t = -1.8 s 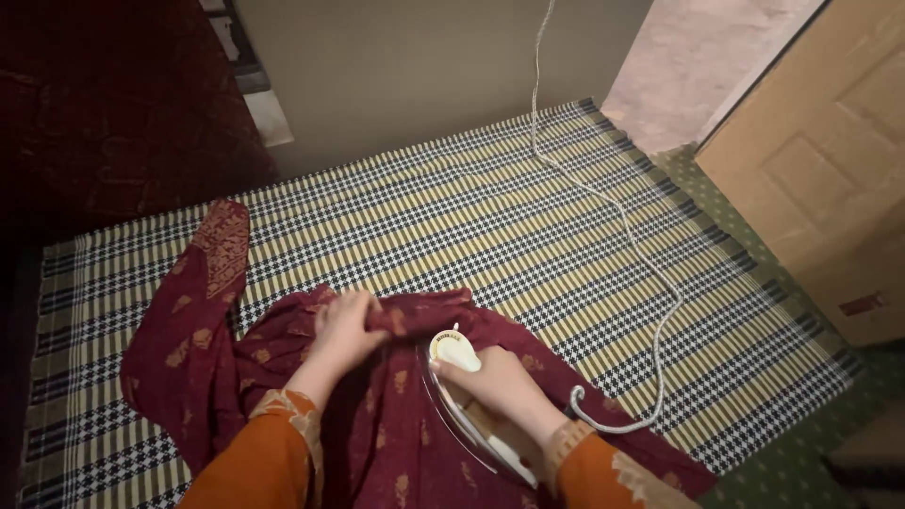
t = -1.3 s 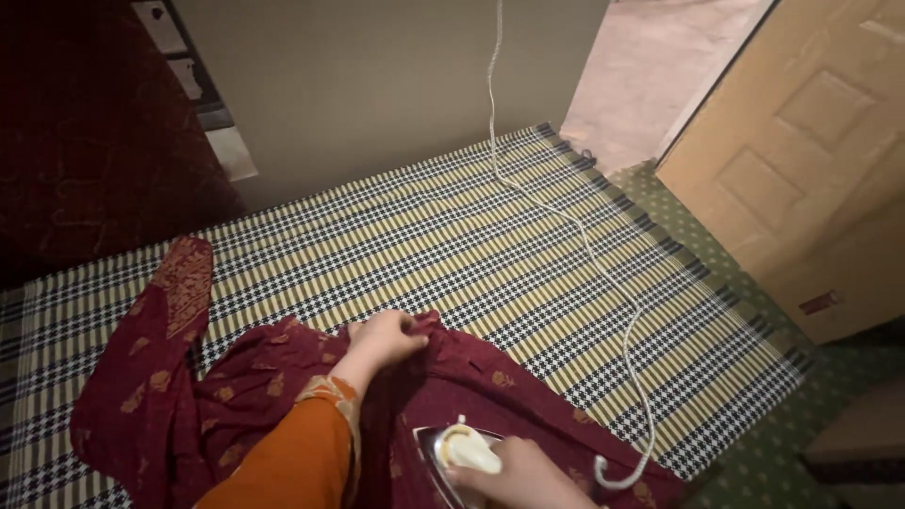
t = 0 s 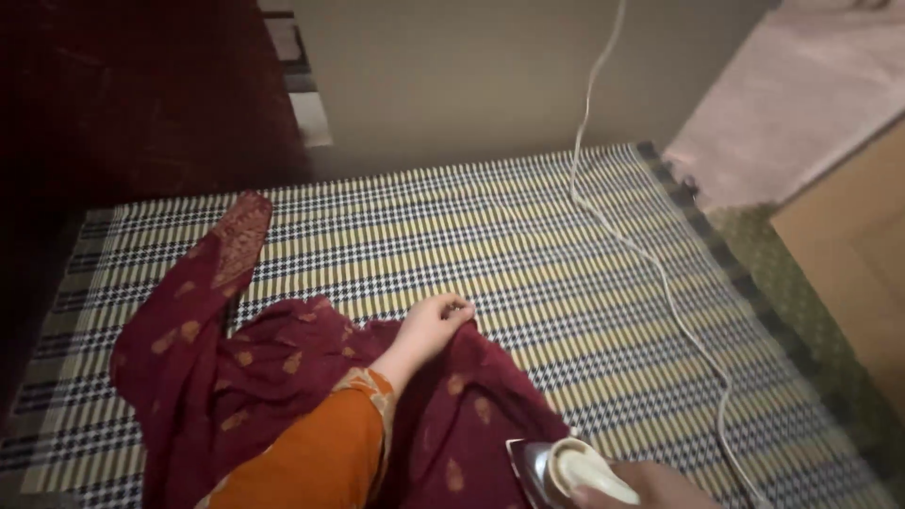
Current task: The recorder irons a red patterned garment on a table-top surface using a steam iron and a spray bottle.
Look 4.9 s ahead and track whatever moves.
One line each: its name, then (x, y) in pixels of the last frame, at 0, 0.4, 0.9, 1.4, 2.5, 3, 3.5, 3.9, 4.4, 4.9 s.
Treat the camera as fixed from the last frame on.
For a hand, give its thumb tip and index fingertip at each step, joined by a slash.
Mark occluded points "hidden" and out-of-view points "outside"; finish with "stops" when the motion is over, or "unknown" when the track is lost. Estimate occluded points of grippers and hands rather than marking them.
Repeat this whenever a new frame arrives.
cream and chrome steam iron: (580, 484) (617, 354) (571, 331) (569, 334) (654, 366) stops
red garment with gold pattern: (325, 382) (353, 362) (364, 387) (371, 389) (370, 430) (344, 423) (344, 411) (344, 412) (341, 419) (340, 421)
left hand: (471, 313)/(469, 308) (473, 298)/(459, 311) (440, 337)/(420, 337) (404, 324)/(393, 324) (424, 414)/(421, 383) (416, 416)/(421, 387) (419, 416)/(421, 385) (420, 416)/(423, 385) (420, 424)/(426, 389) (416, 424)/(423, 393)
right hand: (581, 488)/(576, 491) (599, 356)/(601, 361) (535, 337)/(554, 340) (535, 340)/(535, 338) (578, 347)/(585, 328) (462, 409)/(449, 387) (478, 412)/(437, 385) (481, 419)/(441, 391) (431, 478)/(453, 439) (425, 500)/(440, 492)

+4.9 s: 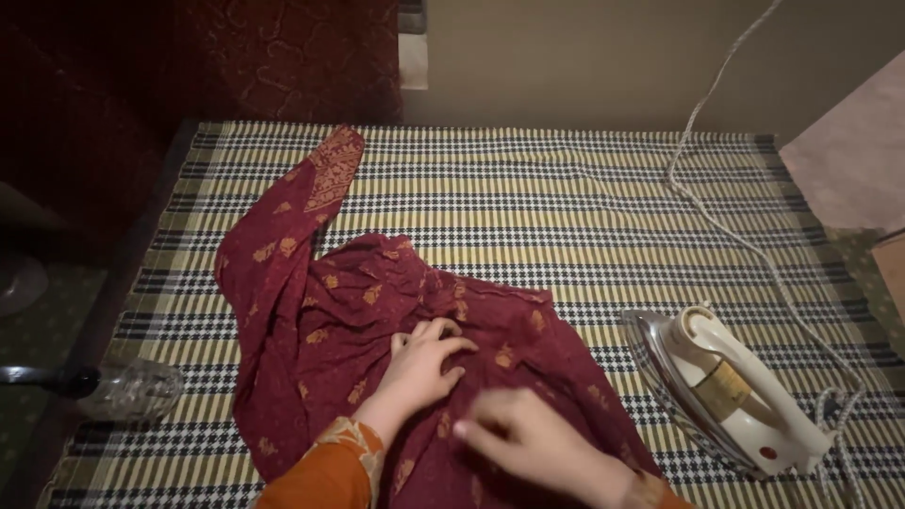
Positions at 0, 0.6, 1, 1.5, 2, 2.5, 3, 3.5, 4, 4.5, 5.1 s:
cream and chrome steam iron: (724, 390) (724, 390) (724, 390) (724, 390) (724, 390) (719, 398) (789, 311) (887, 383) (874, 394) stops
red garment with gold pattern: (393, 353) (389, 353) (389, 351) (394, 352) (409, 365) (430, 370) (468, 363) (505, 411) (505, 411) (442, 427) (540, 497)
left hand: (459, 378)/(472, 351) (445, 363)/(467, 346) (443, 364)/(471, 345) (441, 362)/(472, 343) (472, 342)/(473, 326) (532, 325)/(533, 318) (539, 324)/(541, 317) (522, 239)/(516, 228) (502, 308)/(509, 285) (499, 360)/(528, 322) outside
right hand: (460, 448)/(473, 446) (506, 396)/(466, 361) (510, 431)/(491, 416) (479, 493)/(458, 470) (673, 364)/(692, 334) (698, 348)/(712, 368) (808, 252)/(817, 291) (888, 419)/(897, 419) (822, 415)/(885, 430) (660, 504)/(677, 478) outside

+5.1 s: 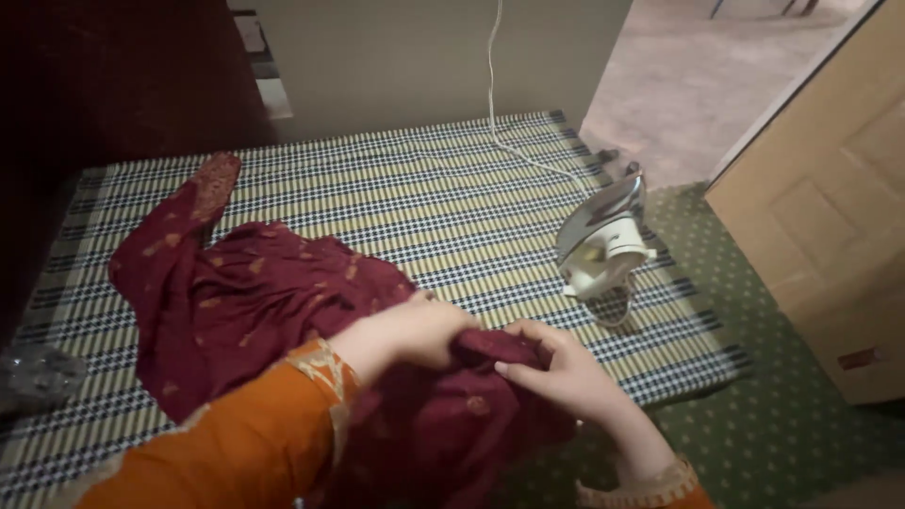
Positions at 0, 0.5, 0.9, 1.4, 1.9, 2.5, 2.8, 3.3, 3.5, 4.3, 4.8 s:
cream and chrome steam iron: (604, 240) (604, 240) (604, 240) (604, 240) (604, 240) (604, 240) (604, 240) (611, 247) (606, 226) (422, 243) (410, 282)
red garment with gold pattern: (325, 318) (365, 286) (317, 238) (214, 121) (215, 127) (238, 266) (245, 260) (245, 260) (245, 260) (239, 276) (245, 272)
left hand: (446, 360)/(471, 349) (317, 167)/(341, 139) (46, 48)/(21, 32) outside (24, 84)/(42, 72) (167, 268)/(181, 263) (288, 287)/(292, 283) (351, 276)/(350, 276) (322, 282)/(321, 283) (231, 364)/(215, 380) (236, 371)/(226, 372)
right hand: (500, 373)/(491, 348) (496, 393)/(489, 377) (534, 250)/(532, 243) (522, 181)/(520, 184) (469, 180)/(476, 189) (450, 308)/(466, 295) (548, 303)/(558, 310) (615, 273)/(637, 274) (616, 249)/(619, 246) (391, 237)/(419, 242) (392, 297)/(412, 296)

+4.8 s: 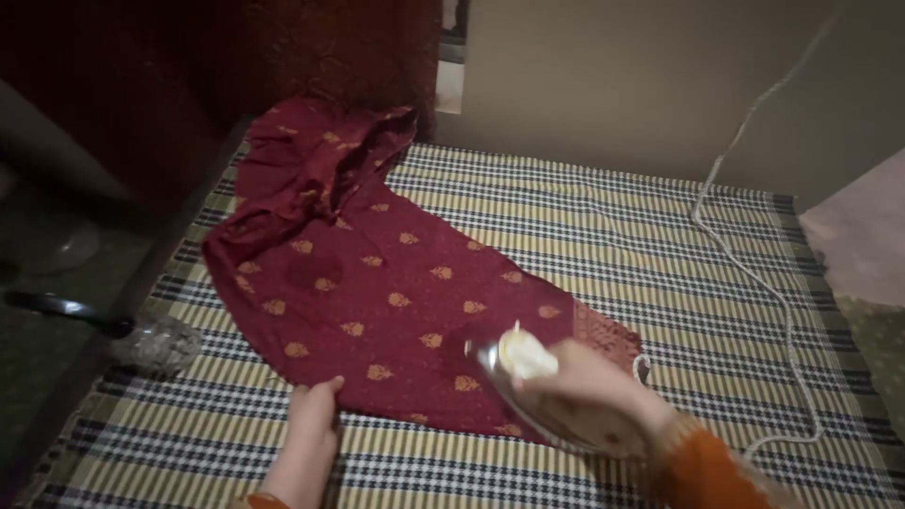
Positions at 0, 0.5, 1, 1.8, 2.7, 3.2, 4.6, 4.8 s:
cream and chrome steam iron: (559, 396) (472, 323) (463, 381) (446, 390) (628, 438) (657, 471) (352, 399) (383, 419)
red garment with gold pattern: (375, 283) (356, 289) (350, 287) (350, 287) (375, 311) (385, 325) (362, 284) (352, 304)
left hand: (339, 378)/(328, 371) (326, 393)/(322, 384) (322, 392)/(330, 391) (296, 373)/(293, 374) (359, 414)/(357, 426) (352, 428)/(351, 437) (246, 375)/(238, 375) (276, 372)/(245, 354)
right hand: (521, 385)/(538, 384) (435, 295)/(471, 304) (423, 369)/(443, 360) (396, 376)/(431, 375) (591, 433)/(615, 419) (624, 483)/(631, 444) (309, 402)/(349, 382) (349, 438)/(383, 410)

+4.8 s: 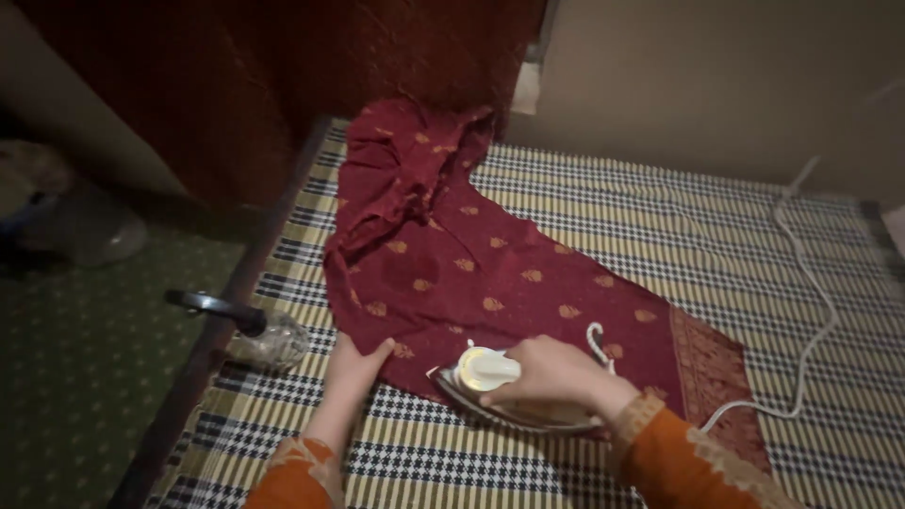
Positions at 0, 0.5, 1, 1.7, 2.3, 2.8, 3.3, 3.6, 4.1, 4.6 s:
cream and chrome steam iron: (520, 389) (603, 298) (605, 358) (682, 337) (746, 407) (777, 447) (874, 459) outside outside outside
red garment with gold pattern: (467, 283) (466, 286) (460, 277) (459, 276) (466, 280) (460, 269) (462, 271) (500, 296) (515, 309) (504, 293)
left hand: (389, 342)/(358, 325) (397, 365)/(372, 330) (406, 352)/(372, 316) (405, 351)/(355, 329) (401, 350)/(359, 320) (390, 335)/(355, 331) (381, 337)/(360, 333) (399, 359)/(383, 353) (405, 367)/(382, 361) (407, 370)/(396, 364)
right hand: (484, 405)/(503, 383) (577, 274)/(604, 277) (569, 331)/(592, 335) (662, 288)/(689, 316) (715, 359)/(748, 370) (739, 409)/(764, 428) (840, 415)/(862, 435) (890, 380)/(898, 403) (768, 406)/(802, 404) (767, 414)/(771, 425)

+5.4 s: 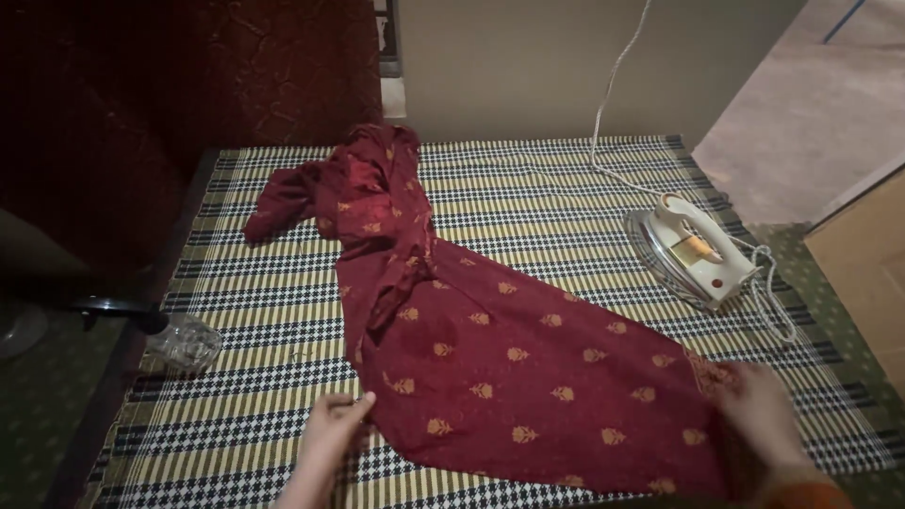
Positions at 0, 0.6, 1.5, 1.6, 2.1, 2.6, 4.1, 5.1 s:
cream and chrome steam iron: (690, 252) (690, 252) (704, 256) (704, 254) (648, 337) (646, 337) (566, 321) (496, 303)
red garment with gold pattern: (452, 332) (458, 333) (438, 332) (436, 333) (455, 320) (446, 306) (429, 309) (419, 314)
left hand: (372, 397)/(356, 403) (331, 415)/(329, 382) (303, 368)/(290, 372) (305, 372)/(292, 383) (456, 304)/(456, 292) (468, 274)/(466, 237) (330, 378)/(324, 382) (335, 386)/(334, 386)
right hand: (714, 384)/(715, 367) (637, 317)/(638, 317) (691, 213)/(702, 235) (692, 210)/(694, 234) (614, 318)/(622, 322) (622, 314)/(633, 325) (538, 280)/(553, 299) (456, 275)/(466, 289)

